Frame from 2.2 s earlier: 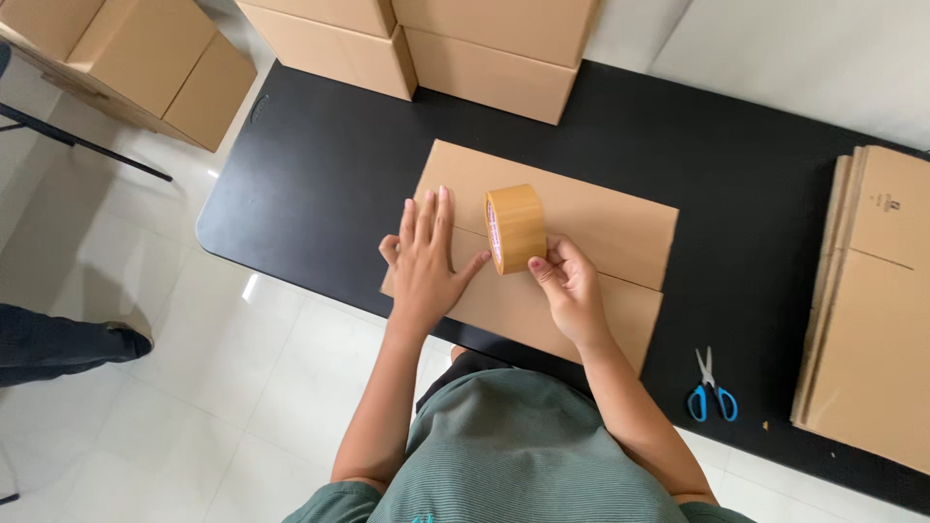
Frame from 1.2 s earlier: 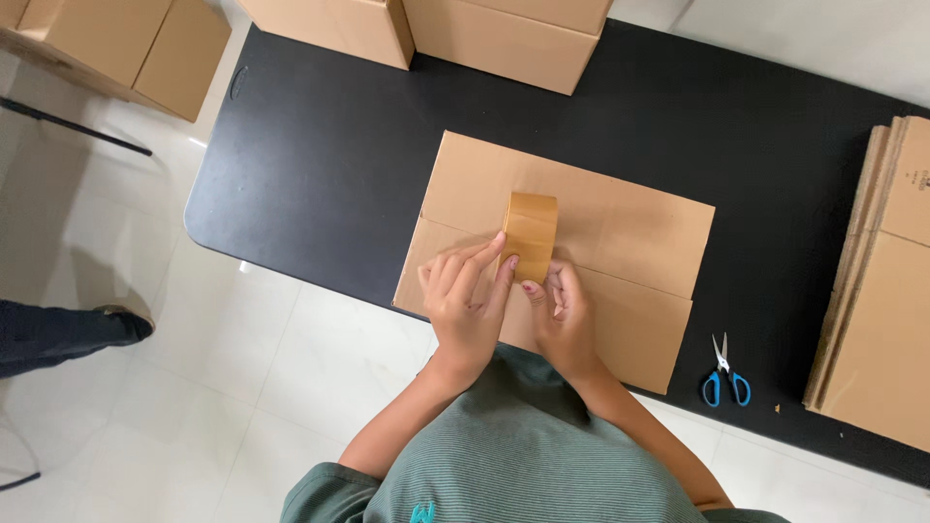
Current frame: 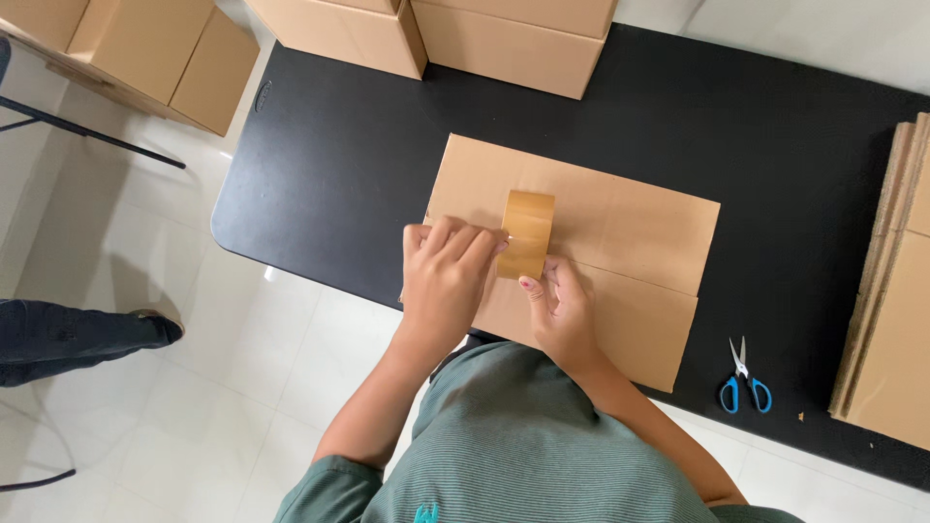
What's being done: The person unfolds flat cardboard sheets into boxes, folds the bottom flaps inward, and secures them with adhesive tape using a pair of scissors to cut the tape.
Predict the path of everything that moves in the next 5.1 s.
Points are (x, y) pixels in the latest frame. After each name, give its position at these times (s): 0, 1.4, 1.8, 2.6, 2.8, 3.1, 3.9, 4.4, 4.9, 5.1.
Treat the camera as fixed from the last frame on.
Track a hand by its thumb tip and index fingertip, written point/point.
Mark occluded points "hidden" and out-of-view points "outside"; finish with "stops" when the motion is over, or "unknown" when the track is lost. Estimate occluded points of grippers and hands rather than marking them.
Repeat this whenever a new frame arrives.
roll of brown packing tape: (526, 234) (524, 235) (529, 235) (528, 230) (528, 230) (528, 229) (521, 220) (565, 232) (546, 249) (543, 248)
left hand: (502, 237)/(501, 246) (495, 241)/(497, 249) (492, 237)/(495, 244) (525, 230)/(512, 223) (517, 225)/(511, 224) (519, 227)/(512, 230) (514, 214)/(498, 211) (320, 174)/(324, 186) (361, 194)/(363, 207) (366, 194)/(369, 206)
right hand: (525, 272)/(528, 266) (522, 274)/(532, 270) (526, 274)/(533, 269) (532, 263)/(534, 256) (531, 263)/(537, 256) (530, 261)/(539, 257) (523, 254)/(530, 230) (592, 240)/(613, 209) (571, 253)/(562, 220) (570, 246)/(559, 216)

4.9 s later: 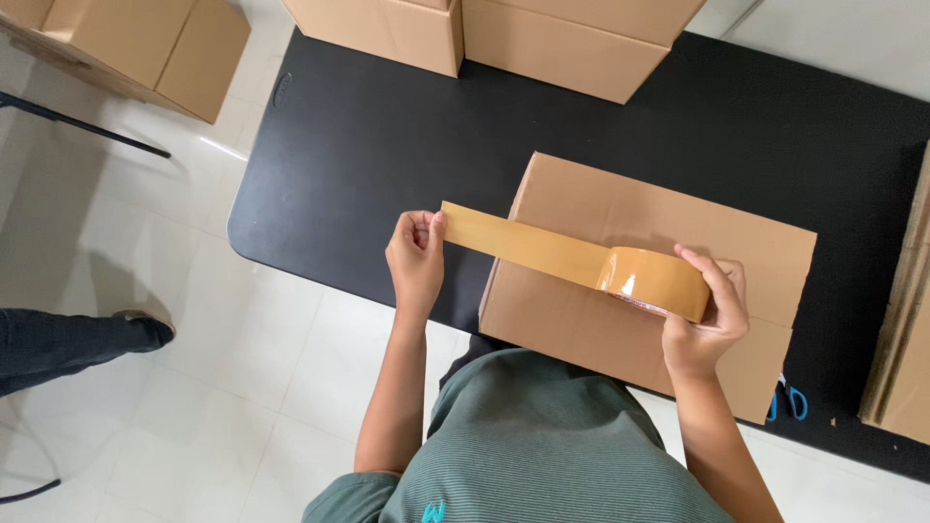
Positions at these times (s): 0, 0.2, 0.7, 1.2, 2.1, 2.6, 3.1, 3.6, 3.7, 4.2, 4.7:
brown cardboard box: (650, 285) (650, 285) (650, 285) (647, 283) (655, 289) (688, 296) (683, 295) (681, 293) (682, 293) (701, 297) (695, 302)
roll of brown packing tape: (657, 283) (653, 282) (648, 281) (649, 281) (655, 284) (704, 301) (863, 363) (845, 355) (830, 352) (808, 344) (813, 346)
left hand: (438, 214)/(437, 227) (441, 214)/(442, 226) (462, 219)/(459, 231) (501, 234)/(501, 247) (491, 233)/(501, 208) (556, 309)/(603, 189) (536, 304)/(600, 199) (537, 303)/(600, 199) (537, 304)/(602, 199) (596, 296)/(562, 223) (843, 438)/(809, 325)
right hand: (682, 287)/(683, 256) (681, 280)/(679, 251) (672, 271)/(672, 253) (675, 271)/(675, 254) (678, 273)/(677, 256) (708, 304)/(741, 251) (816, 359)/(878, 341) (809, 353)/(866, 332) (816, 346)/(856, 331) (812, 334)/(825, 321) (818, 331)/(825, 325)

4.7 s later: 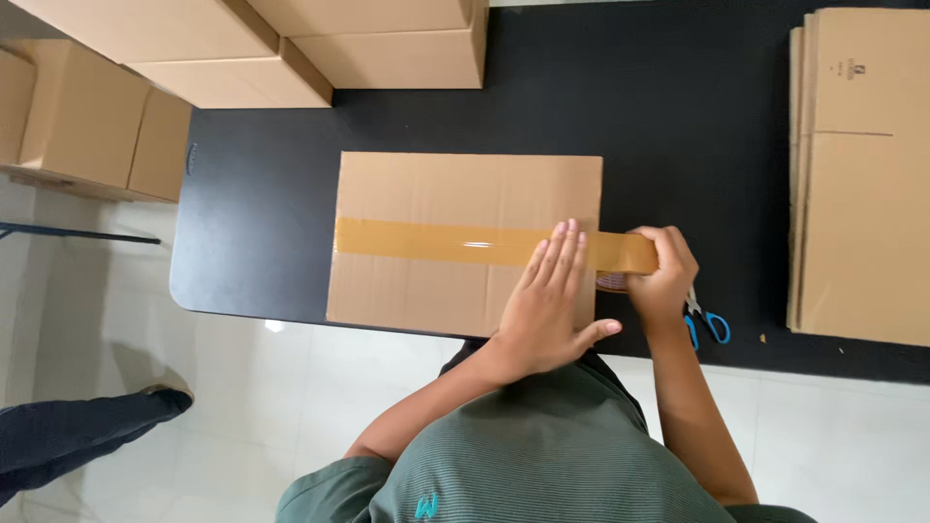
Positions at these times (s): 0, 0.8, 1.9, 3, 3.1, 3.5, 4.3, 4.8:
roll of brown packing tape: (628, 259) (602, 259) (608, 262) (692, 262) (692, 262) (695, 263) stops
blue-handled scissors: (699, 314) (699, 314) (682, 313) (650, 306) stops
left hand: (623, 334)/(582, 238) (384, 220)/(328, 205) (630, 260)/(630, 233) (691, 249)/(718, 230) stops
right hand: (633, 243)/(627, 235) (627, 249)/(621, 234) (674, 329)/(693, 329) (643, 309)/(624, 314) stops

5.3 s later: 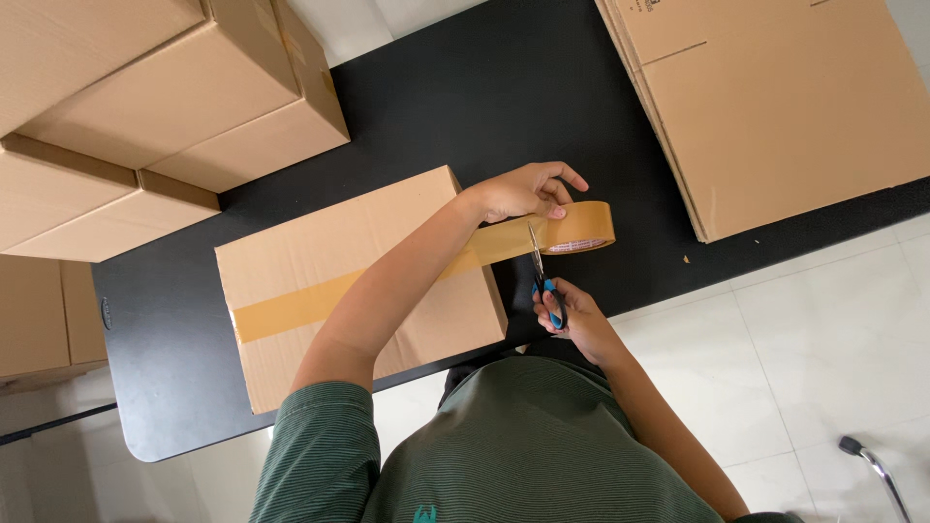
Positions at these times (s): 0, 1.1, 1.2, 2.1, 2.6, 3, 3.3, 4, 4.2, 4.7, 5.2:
roll of brown packing tape: (577, 227) (577, 227) (576, 225) (624, 198) (546, 247) (542, 258) stops
blue-handled scissors: (543, 282) (549, 278) (550, 278) (607, 297) (598, 260) (574, 257) stops
left hand: (565, 219)/(585, 191) (567, 216)/(583, 191) (566, 215)/(583, 190) (627, 189)/(615, 178) (555, 268)/(560, 248) (558, 300)/(557, 267) (571, 366)/(586, 356) (503, 324)/(449, 277) stops
right hand: (542, 291)/(538, 303) (551, 283)/(542, 298) (550, 284)/(542, 298) (598, 310)/(622, 308) (595, 283)/(612, 264) (561, 250)/(556, 237) (482, 233)/(465, 201) (485, 232)/(473, 213) (491, 238)/(477, 212) (491, 231)/(494, 233) (475, 246)/(483, 230)

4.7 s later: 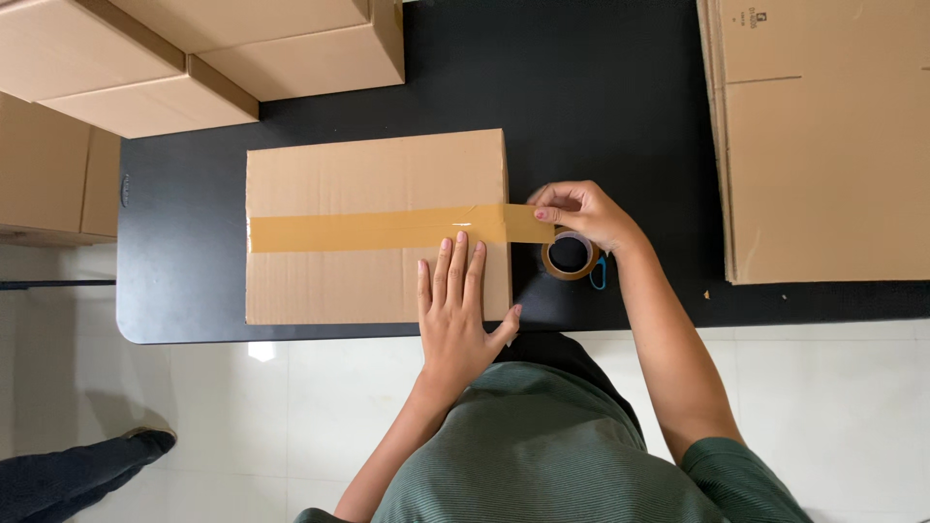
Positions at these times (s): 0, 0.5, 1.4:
right hand: (532, 213)/(535, 216) (510, 224)/(521, 211) (516, 271)/(510, 209)

